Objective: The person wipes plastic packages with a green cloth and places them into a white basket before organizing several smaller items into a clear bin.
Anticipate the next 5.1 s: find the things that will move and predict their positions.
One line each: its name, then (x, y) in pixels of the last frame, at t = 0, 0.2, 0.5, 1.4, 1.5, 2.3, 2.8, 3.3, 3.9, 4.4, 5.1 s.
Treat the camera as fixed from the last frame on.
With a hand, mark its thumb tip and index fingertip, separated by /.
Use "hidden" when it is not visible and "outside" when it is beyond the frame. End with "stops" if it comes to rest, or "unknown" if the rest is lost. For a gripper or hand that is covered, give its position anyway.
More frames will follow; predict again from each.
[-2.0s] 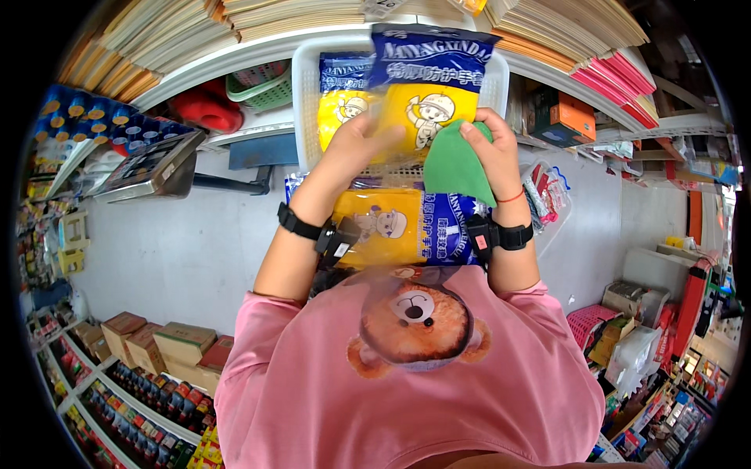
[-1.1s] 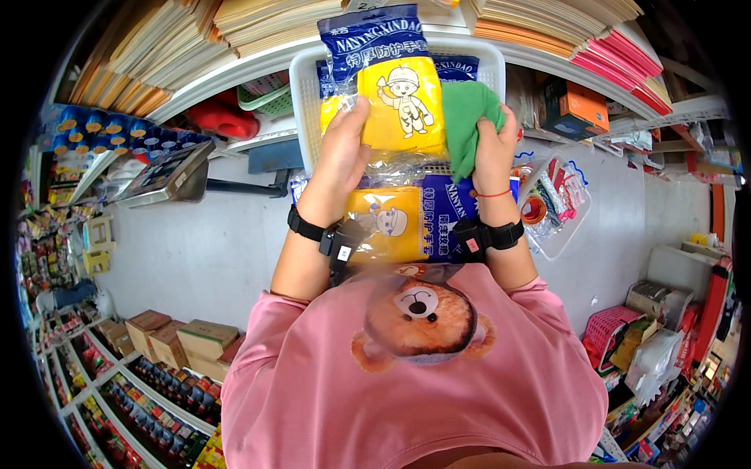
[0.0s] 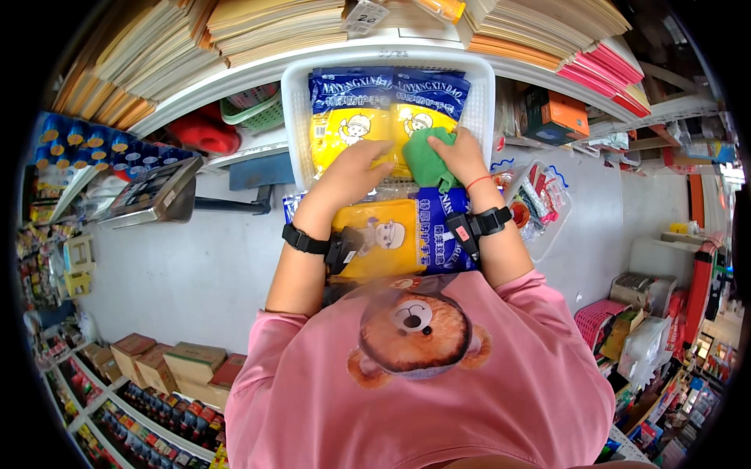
green cloth: (428, 158) (432, 156) (473, 152) (430, 148) (454, 125) (427, 162) (427, 160) (425, 161) (423, 161) (441, 154) (402, 133)
small yellow and navy glove packet: (425, 114) (423, 113) (455, 97) (351, 106) (367, 111) (353, 115) (345, 122) stops
small yellow and navy glove packet: hidden hidden hidden (423, 115) (423, 115) (423, 115) (423, 115) (423, 115) (422, 115) (435, 102) (382, 101)
left hand: (387, 168)/(387, 144) (387, 159)/(375, 127) (379, 156)/(362, 121) (330, 114)/(341, 103) (332, 113)/(345, 102) (373, 144)/(369, 121) (380, 159)/(375, 138) (379, 162)/(374, 141) (380, 163)/(375, 142) (379, 162)/(371, 141) (370, 132)/(383, 126)
right hand: (430, 139)/(447, 134) (436, 137)/(448, 129) (480, 129)/(483, 119) (450, 142)/(440, 120) (461, 134)/(460, 108) (432, 148)/(445, 135) (429, 137)/(439, 131) (429, 136)/(444, 131) (431, 134)/(440, 132) (456, 125)/(454, 121) (421, 166)/(405, 156)

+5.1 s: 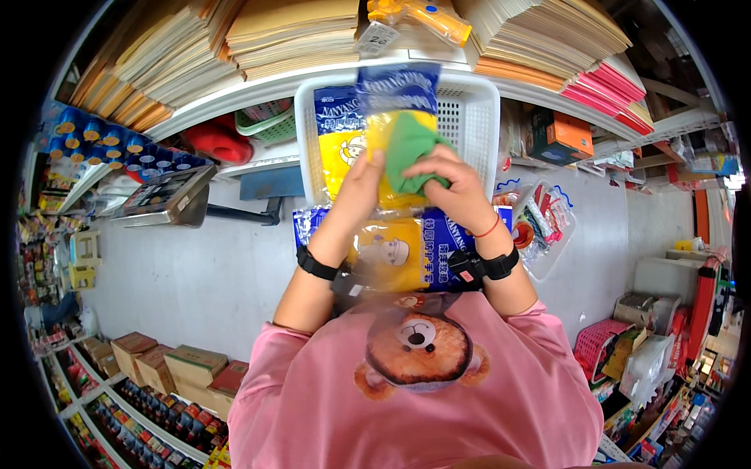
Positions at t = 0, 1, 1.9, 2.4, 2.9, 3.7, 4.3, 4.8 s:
green cloth: (411, 152) (485, 170) (416, 192) (426, 198) (448, 182) (443, 189) (456, 194) (468, 192)
small yellow and navy glove packet: (392, 121) (401, 144) (358, 143) (368, 144) (364, 142) (365, 138) (362, 108) (362, 108)
small yellow and navy glove packet: hidden hidden (436, 136) (436, 136) (430, 129) (432, 135) (441, 106) (441, 106)
left hand: (380, 151)/(392, 145) (377, 154)/(387, 155) (343, 150)/(314, 121) (342, 157)/(333, 149) (364, 153)/(354, 129) (344, 151)/(342, 122) (396, 184)/(399, 157) (383, 186)/(386, 164)
right hand: (428, 185)/(413, 175) (504, 152)/(502, 140) (411, 180)/(396, 148) (417, 175)/(420, 146) (448, 150)/(462, 139) (437, 160)/(434, 142) (444, 167)/(438, 133) (462, 160)/(457, 136)

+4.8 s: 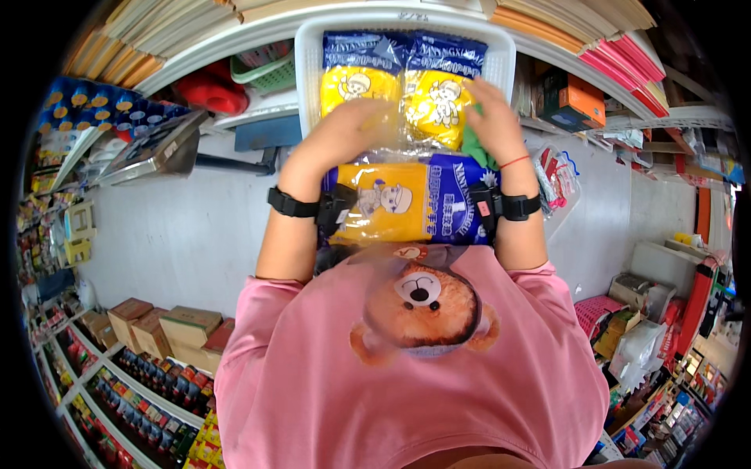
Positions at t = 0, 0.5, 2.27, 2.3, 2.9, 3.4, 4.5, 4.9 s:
green cloth: (474, 143) (498, 157) (465, 169) (465, 169) (458, 182) (467, 172) (433, 157) (435, 159)
long blue and yellow glove packet: (408, 202) (395, 202) (413, 103) (412, 104) (402, 123) stops
long blue and yellow glove packet: hidden hidden (392, 201) (392, 201) (386, 202) (389, 173) (422, 71) (416, 72)
left hand: (384, 129)/(388, 107) (326, 192)/(320, 157) (336, 108)/(334, 78) (340, 114)/(341, 87) (318, 181)/(315, 167) (307, 130)/(295, 113) (330, 83)/(324, 49) (338, 117)/(341, 101)
right hand: (469, 109)/(465, 85) (507, 129)/(499, 111) (460, 129)/(463, 100) (458, 129)/(462, 103) (451, 146)/(436, 120) (458, 137)/(460, 131) (434, 125)/(448, 93) (434, 126)/(445, 98)

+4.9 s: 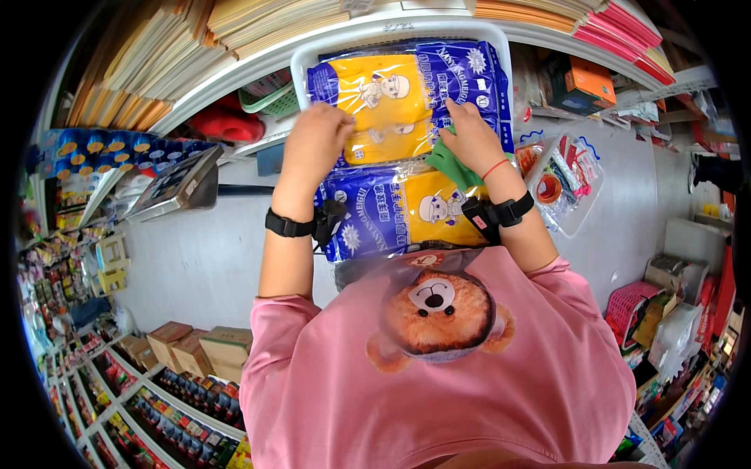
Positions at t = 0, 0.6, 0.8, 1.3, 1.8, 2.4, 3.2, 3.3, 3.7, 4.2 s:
green cloth: (449, 164) (469, 147) (473, 181) (470, 195) (466, 172) (461, 162) (475, 199) (474, 194) (484, 161) (457, 153)
long blue and yellow glove packet: (405, 210) (405, 210) (406, 213) (403, 209) (411, 126) (402, 124) stops
long blue and yellow glove packet: hidden hidden hidden hidden (410, 210) (410, 210) (405, 211) (407, 208) (410, 158) (387, 75)
left hand: (347, 136)/(346, 120) (352, 185)/(350, 168) (347, 184)/(344, 175) (347, 180)/(345, 174) (359, 170)/(358, 126) (347, 170)/(346, 147) (356, 187)/(351, 181) (356, 178)/(353, 173) (339, 151)/(323, 125) (311, 102)/(307, 97)
right hand: (443, 131)/(450, 100) (468, 112)/(461, 84) (454, 150)/(438, 127) (453, 161)/(455, 156) (456, 143)/(454, 117) (450, 132)/(450, 108) (454, 175)/(451, 163) (459, 169)/(458, 160) (481, 120)/(481, 115) (458, 114)/(450, 89)

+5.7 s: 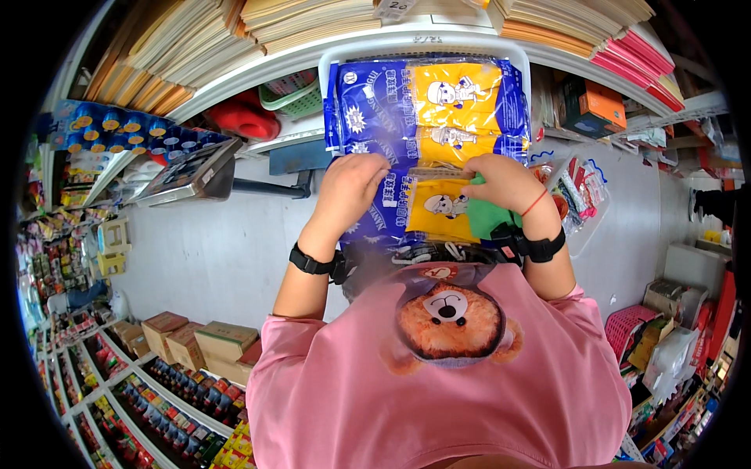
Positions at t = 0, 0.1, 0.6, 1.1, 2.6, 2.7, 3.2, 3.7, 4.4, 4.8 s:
green cloth: (489, 215) (492, 210) (504, 163) (476, 146) (487, 222) (487, 222) (508, 187) (460, 142) (478, 146) (479, 220)
long blue and yellow glove packet: (415, 205) (413, 202) (432, 164) (424, 136) (422, 153) stops
long blue and yellow glove packet: hidden hidden (427, 216) (427, 216) (423, 214) (423, 214) (432, 172) (422, 94) stops
left hand: (383, 172)/(383, 167) (380, 157)/(381, 152) (350, 168)/(343, 154) (381, 171)/(394, 130) (370, 192)/(366, 179) (369, 195)/(366, 176) (351, 174)/(348, 162) (387, 149)/(397, 110) (361, 145)/(363, 121) (353, 213)/(343, 194)
right hand: (468, 187)/(469, 172) (478, 176)/(480, 166) (504, 124)/(506, 118) (484, 110)/(488, 106) (469, 194)/(466, 180) (471, 192)/(470, 184) (506, 147)/(503, 143) (472, 119)/(468, 92) (492, 118)/(488, 91) (465, 192)/(456, 174)

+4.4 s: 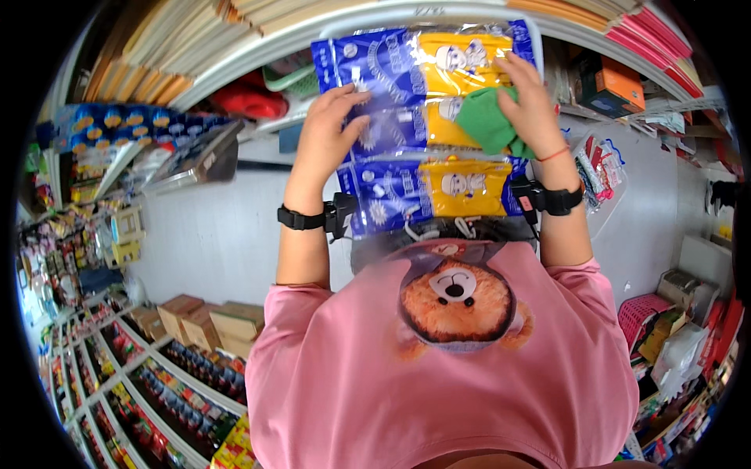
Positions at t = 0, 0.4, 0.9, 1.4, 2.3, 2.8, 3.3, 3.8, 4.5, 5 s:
green cloth: (488, 121) (490, 198) (494, 204) (508, 211) (521, 174) (524, 177) (503, 175) (519, 174) (525, 179) (528, 174)
long blue and yellow glove packet: (432, 190) (421, 193) (423, 194) (432, 197) (434, 115) (448, 118) (437, 120) stops
left hand: (364, 121)/(366, 98) (361, 190)/(350, 172) (364, 189)/(346, 177) (370, 206)/(368, 187) (367, 139)/(324, 100) (395, 143)/(367, 93) (413, 140)/(376, 86) (408, 144)/(376, 86) (400, 136)/(378, 90) (392, 131)/(380, 97)
right hand: (502, 92)/(496, 64) (475, 169)/(466, 150) (480, 180)/(474, 164) (492, 185)/(489, 171) (524, 137)/(530, 104) (530, 137)/(534, 101) (485, 134)/(506, 85) (509, 135)/(522, 93) (526, 136)/(536, 94) (526, 129)/(538, 120)

